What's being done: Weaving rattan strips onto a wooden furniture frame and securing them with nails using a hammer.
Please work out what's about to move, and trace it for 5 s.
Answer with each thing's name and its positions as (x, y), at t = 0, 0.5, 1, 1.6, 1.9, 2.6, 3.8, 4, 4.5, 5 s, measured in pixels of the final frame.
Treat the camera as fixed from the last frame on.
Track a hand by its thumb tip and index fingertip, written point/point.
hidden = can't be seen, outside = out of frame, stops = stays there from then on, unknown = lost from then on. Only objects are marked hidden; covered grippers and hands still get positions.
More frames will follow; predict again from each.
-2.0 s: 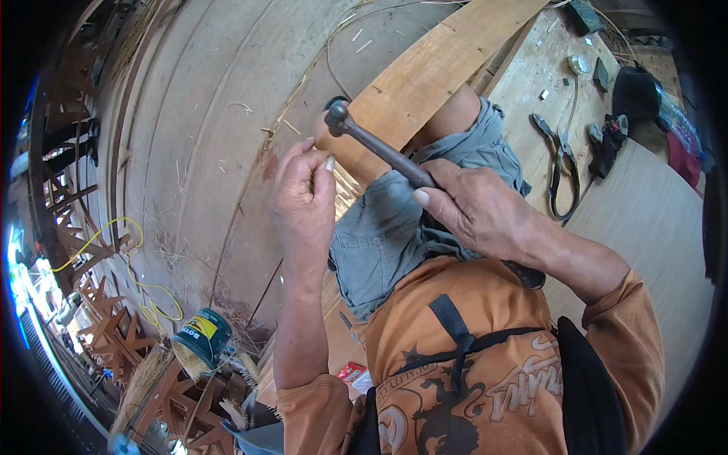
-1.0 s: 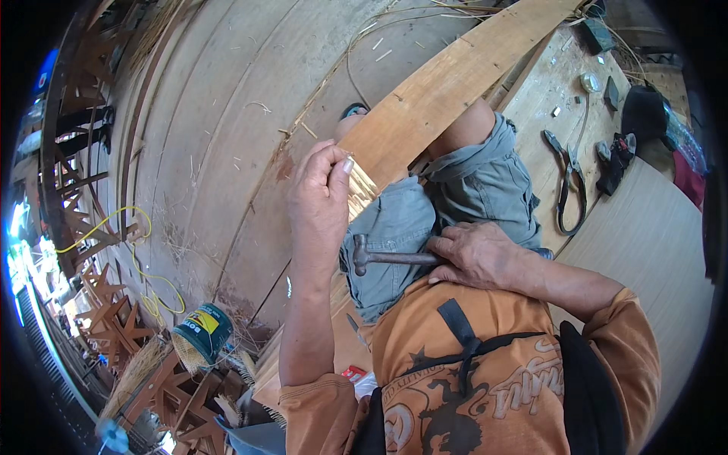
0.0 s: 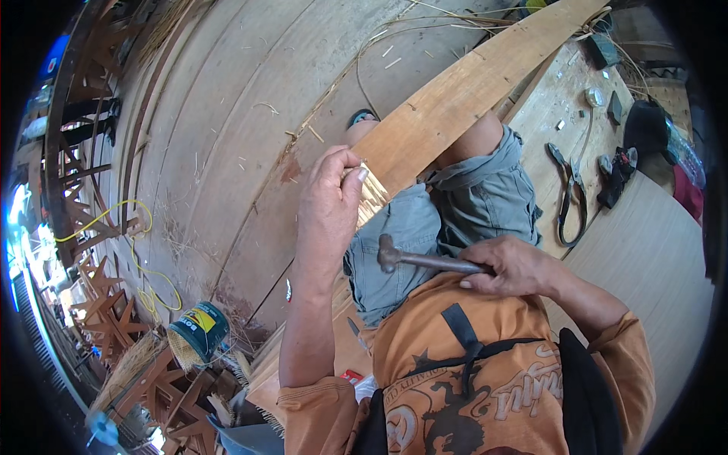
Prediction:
hammer with dark wrapped handle: (461, 266) (445, 201) (441, 199) (445, 208) (454, 191) (466, 273) stops
long wooden plank with rattan-wrapped end: (466, 93) (461, 91) (459, 94) (460, 98) (461, 96) (491, 70) (483, 66) (472, 68) (486, 77) (478, 70)
left hand: (356, 173)/(350, 164) (372, 183)/(355, 163) (372, 178)/(351, 148) (371, 175)/(341, 147) (368, 174)/(337, 143) (367, 176)/(335, 139) (349, 181)/(324, 148) (342, 187)/(316, 154) (364, 178)/(339, 146) (351, 179)/(328, 144)
right hand: (467, 285)/(463, 267) (448, 223)/(456, 215) (441, 222)/(455, 215) (439, 231)/(453, 219) (451, 213)/(460, 205) (371, 144)/(359, 129) (565, 113)/(566, 112) (553, 113)/(555, 110) (567, 122)/(568, 118) (560, 115)/(563, 113)

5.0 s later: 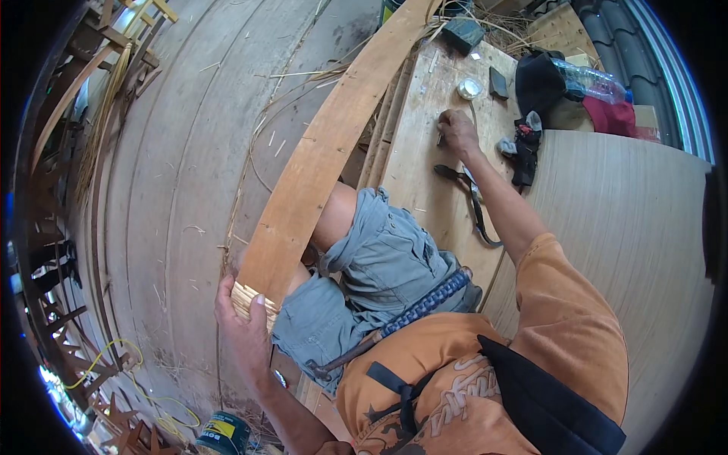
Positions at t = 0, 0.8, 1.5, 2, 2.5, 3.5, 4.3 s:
hammer with dark wrapped handle: (389, 330) (389, 330) (389, 330) (389, 330) (389, 330) (384, 334) (319, 295)
long wooden plank with rattan-wrapped end: (323, 148) (316, 165) (286, 199) (284, 204) (287, 205) (281, 224) (289, 213)
left hand: (256, 301)/(229, 279) (265, 295)/(236, 278) (261, 295)/(226, 276) (262, 295)/(230, 274) (268, 292)/(234, 271) (266, 293)/(241, 282) (270, 297)/(252, 283)
right hand: (440, 125)/(443, 120) (400, 137)/(392, 129) (258, 279)/(248, 275) (261, 280)/(247, 275) (274, 286)/(259, 280) (386, 348)/(376, 329) (331, 314)/(341, 298)

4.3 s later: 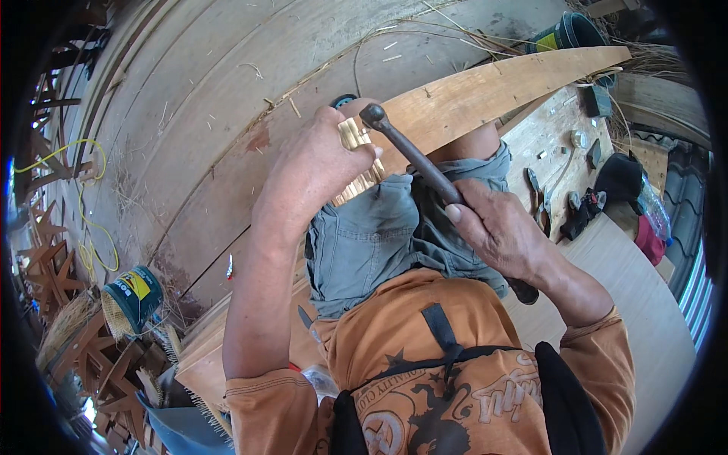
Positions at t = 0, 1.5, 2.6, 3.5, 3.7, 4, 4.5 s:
hammer with dark wrapped handle: (444, 188) (439, 274) (439, 274) (465, 249) (455, 213) (436, 187) (448, 187)
left hand: (377, 154)/(350, 131) (370, 153)/(343, 127) (352, 136)/(342, 125) (345, 136)/(343, 129) (346, 139)/(344, 132) stops
right hand: (453, 212)/(460, 205) (385, 148)/(367, 126) (375, 140)/(367, 125) (477, 284)/(464, 252) (461, 234)/(450, 214) (438, 207)/(447, 199) (443, 205)/(452, 201)

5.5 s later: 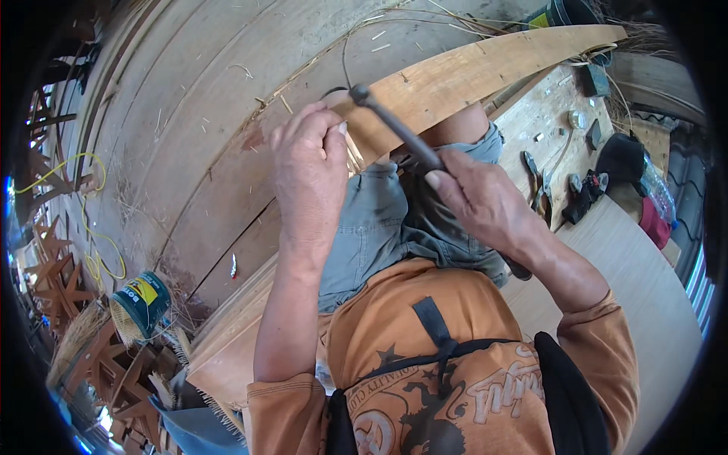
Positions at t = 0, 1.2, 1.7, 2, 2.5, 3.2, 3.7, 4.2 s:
hammer with dark wrapped handle: (432, 163) (442, 172) (434, 167) (431, 174) (442, 173) (419, 265) stops
left hand: (334, 131)/(332, 121) (341, 133)/(335, 119) (351, 135)/(320, 105) (357, 139)/(339, 102) (357, 145)/(325, 107) (360, 144)/(321, 104) (356, 145)/(324, 109) (350, 141)/(287, 116)
right hand: (432, 177)/(442, 170) (445, 186)/(453, 181) (437, 186)/(444, 173) (431, 192)/(439, 177) (444, 191)/(445, 169) (363, 144)/(356, 130) (364, 137)/(343, 118) (363, 128)/(350, 114)

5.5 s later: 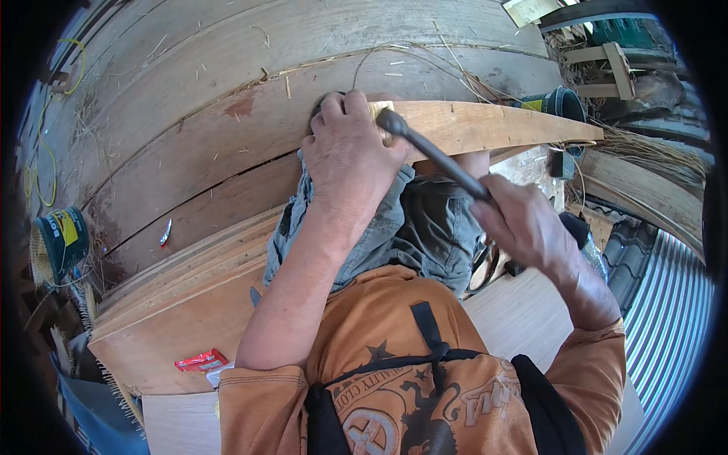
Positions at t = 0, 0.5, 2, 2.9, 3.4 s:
hammer with dark wrapped handle: (469, 184) (481, 199) (382, 274) stops
long wooden plank with rattan-wrapped end: (472, 126) (481, 126) (481, 122) (484, 118) (484, 116)
left hand: (403, 139)/(361, 106) (399, 140)/(358, 101) (370, 146)/(335, 98) (361, 140)/(335, 92) (357, 141)/(333, 95)
right hand: (475, 209)/(489, 200) (477, 215)/(477, 218) (488, 151)/(485, 143) (474, 194)/(470, 192) (486, 198)/(487, 195)

